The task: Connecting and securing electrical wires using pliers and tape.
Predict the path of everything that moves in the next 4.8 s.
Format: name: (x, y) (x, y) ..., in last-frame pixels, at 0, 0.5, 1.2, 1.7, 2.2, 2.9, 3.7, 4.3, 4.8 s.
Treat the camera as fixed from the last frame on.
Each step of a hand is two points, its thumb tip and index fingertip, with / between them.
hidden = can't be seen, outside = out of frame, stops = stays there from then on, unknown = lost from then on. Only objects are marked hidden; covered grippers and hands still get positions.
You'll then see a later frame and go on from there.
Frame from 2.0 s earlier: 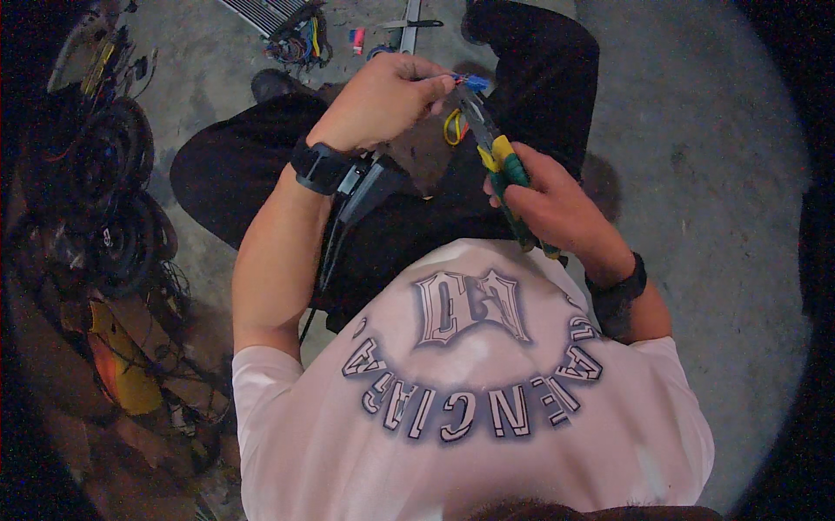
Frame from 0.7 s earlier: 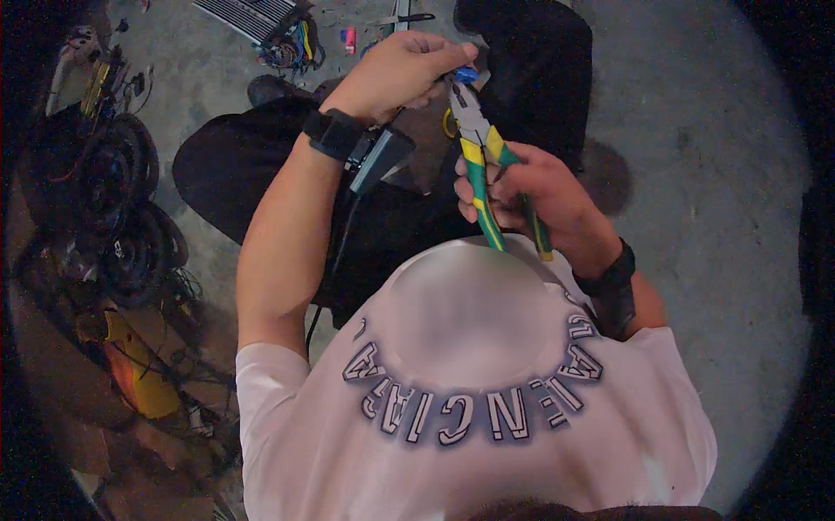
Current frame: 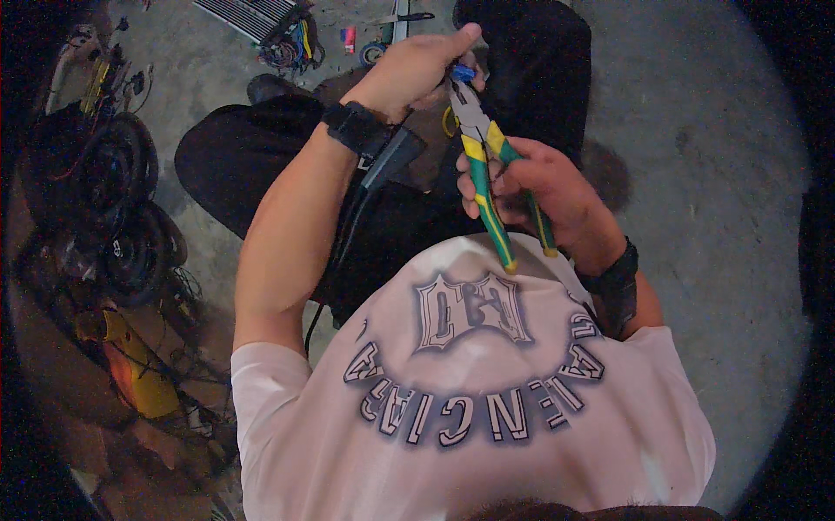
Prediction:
green and yellow handled pliers: (491, 155) (491, 156) (491, 156) (487, 160) (492, 170) (497, 168) (497, 166) (508, 171) (556, 114)
left hand: (473, 31)/(474, 74) (478, 29)/(475, 72) (458, 35)/(471, 61) (462, 36)/(478, 62) (460, 36)/(478, 64) (467, 38)/(483, 67) (465, 50)/(475, 67) (462, 45)/(473, 65) (466, 87)/(480, 81)
right hand: (504, 188)/(470, 166) (505, 188)/(471, 165) (506, 190)/(470, 163) (499, 193)/(465, 165) (515, 209)/(469, 172) (515, 198)/(480, 177) (514, 202)/(481, 168) (527, 212)/(498, 179) (529, 143)/(550, 102)

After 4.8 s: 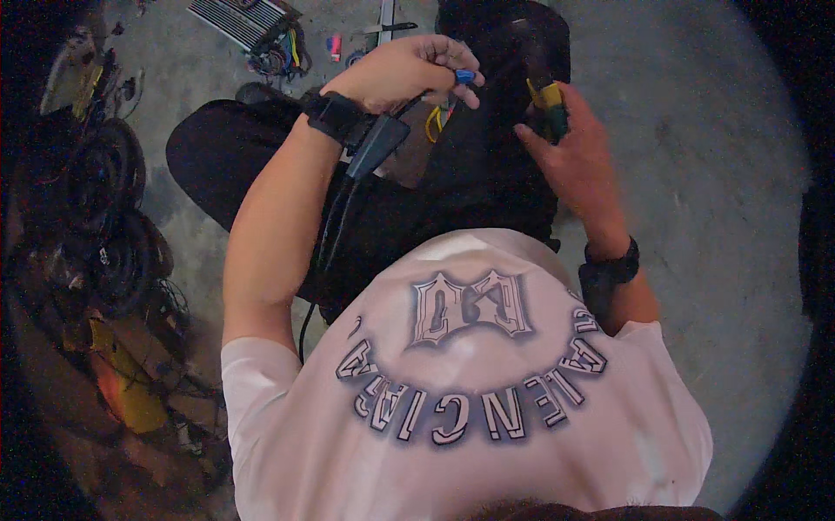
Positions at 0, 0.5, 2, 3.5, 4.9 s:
green and yellow handled pliers: (548, 104) (523, 69) (528, 106) (531, 85) (532, 121)
black cable with blue connector: (457, 78) (444, 55) (461, 16) (451, 34) (455, 55)
left hand: (460, 78)/(473, 74) (444, 62)/(445, 51) (473, 4)/(463, 17) (459, 15)/(464, 24) (464, 33)/(471, 48)
right hand: (522, 132)/(542, 93) (501, 87)/(522, 52) (531, 132)/(516, 105) (501, 84)/(516, 79) (524, 129)/(519, 118)

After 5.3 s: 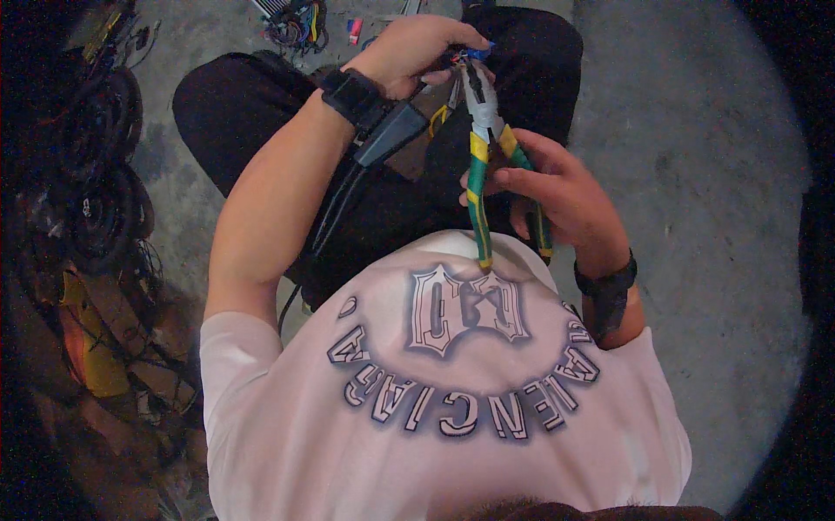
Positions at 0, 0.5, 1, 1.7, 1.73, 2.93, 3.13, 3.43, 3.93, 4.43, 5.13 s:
green and yellow handled pliers: (496, 154) (496, 152) (499, 145) (510, 141) (513, 139) (597, 149) (630, 151) (667, 125) (684, 138) (667, 141) (606, 124)
black cable with blue connector: (467, 55) (466, 57) (465, 58) (456, 76) (456, 76) (566, 62) (604, 59) (642, 53) (644, 60) (630, 65) (588, 45)
left hand: (478, 35)/(484, 49) (485, 40)/(491, 51) (483, 47)/(489, 54) (470, 60)/(480, 68) (468, 61)/(479, 69) (578, 50)/(580, 55) (611, 50)/(612, 55) (646, 46)/(645, 49) (651, 52)/(649, 56) (636, 53)/(634, 58) (600, 31)/(599, 37)
right hand: (501, 172)/(483, 143) (500, 170)/(483, 149) (500, 162)/(485, 142) (511, 167)/(514, 136) (516, 163)/(519, 134) (614, 168)/(591, 133) (650, 171)/(617, 139) (684, 145)/(650, 120) (696, 167)/(669, 136) (679, 169)/(657, 144) (619, 165)/(595, 125)

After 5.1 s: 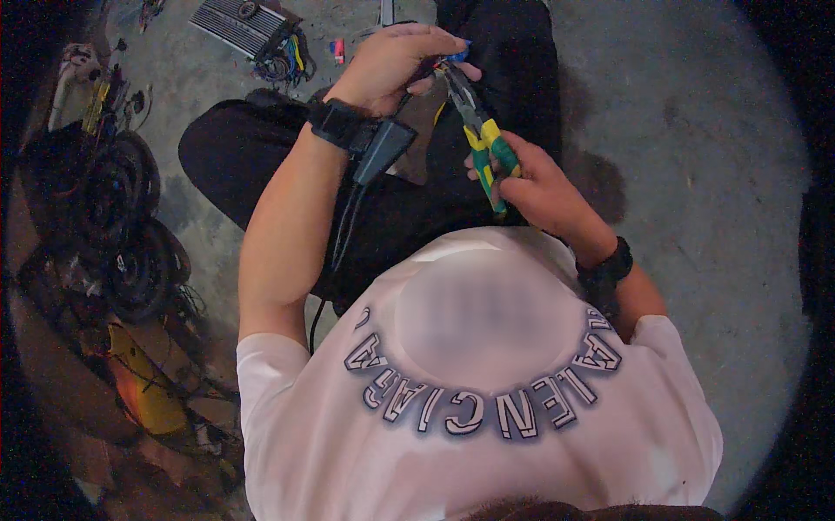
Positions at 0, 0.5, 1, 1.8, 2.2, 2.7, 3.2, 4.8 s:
right hand: (502, 188)/(476, 146) (488, 191)/(467, 150) (489, 180)/(477, 144) (501, 164)/(513, 116) (512, 168)/(512, 119) (511, 177)/(501, 127) (500, 173)/(489, 121) (487, 174)/(471, 129)

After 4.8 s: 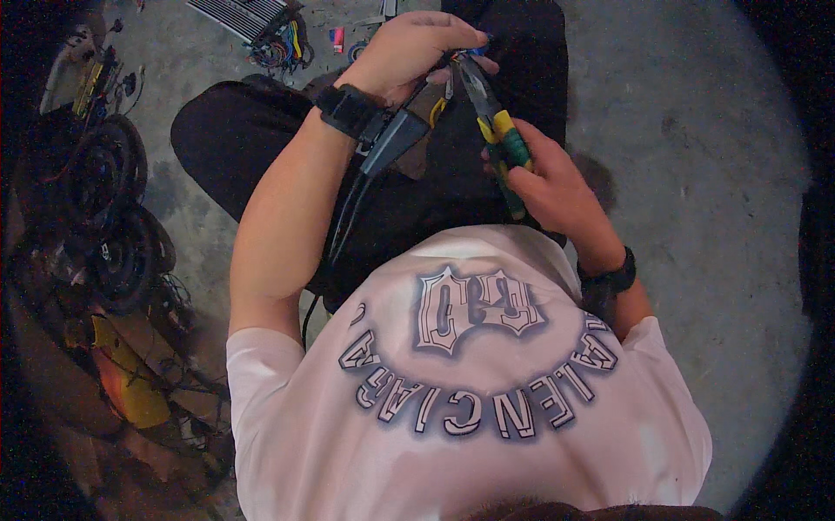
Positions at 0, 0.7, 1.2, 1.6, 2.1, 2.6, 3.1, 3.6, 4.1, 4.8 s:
green and yellow handled pliers: (502, 138) (508, 136) (518, 127) (521, 120) (550, 152) (526, 70) (510, 63) (488, 60) (476, 54) (461, 48)
black cable with blue connector: (463, 55) (455, 58) (453, 62) (465, 53) (464, 67) (448, 57) (446, 56) (443, 63) (435, 61) (419, 65)
left hand: (479, 34)/(486, 41) (478, 41)/(481, 47) (479, 42)/(477, 51) (484, 33)/(484, 44) (480, 48)/(481, 56) (452, 37)/(458, 46) (449, 38)/(455, 45) (438, 40)/(446, 46) (422, 78)/(424, 57) (393, 69)/(398, 56)
right hand: (513, 171)/(498, 124) (518, 167)/(501, 129) (526, 151)/(524, 116) (538, 145)/(533, 104) (557, 183)/(553, 130) (506, 87)/(527, 47) (492, 90)/(509, 49) (481, 87)/(491, 50) (476, 82)/(481, 43) (475, 68)/(466, 29)

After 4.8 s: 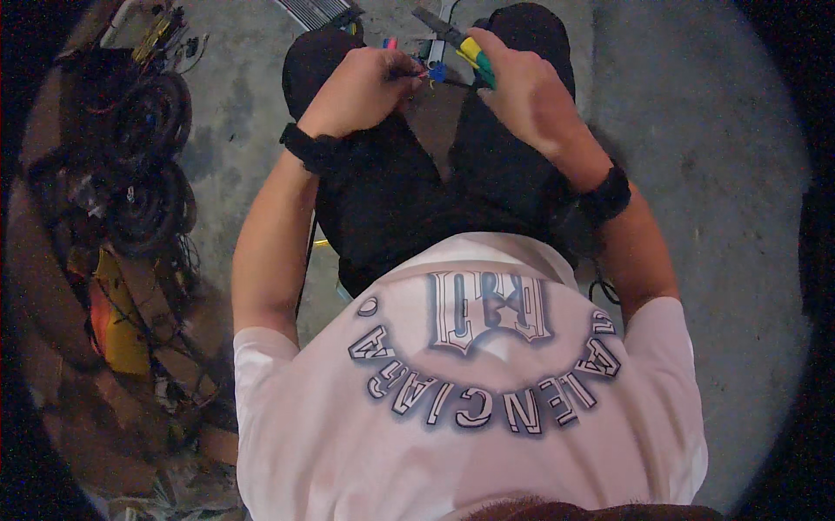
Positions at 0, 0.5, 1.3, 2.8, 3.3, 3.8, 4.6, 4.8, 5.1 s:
green and yellow handled pliers: (478, 57) (469, 71) (477, 67) (435, 96) (428, 72) (429, 78) (429, 77) (424, 76) (420, 76)
black cable with blue connector: (436, 77) (425, 97) (445, 96) (419, 141) (414, 114) (417, 116) (413, 110) (409, 108) (408, 105)
left hand: (409, 82)/(415, 69) (400, 100)/(406, 97) (429, 104)/(428, 112) (401, 141)/(408, 139) (395, 122)/(405, 119) (398, 122)/(407, 122) (396, 111)/(409, 110) stops
right hand: (494, 79)/(481, 37) (479, 102)/(463, 47) (494, 104)/(464, 52) (427, 136)/(420, 91) (415, 101)/(413, 62) (423, 98)/(413, 74) (416, 108)/(414, 52) (417, 115)/(409, 60) (412, 111)/(407, 66)

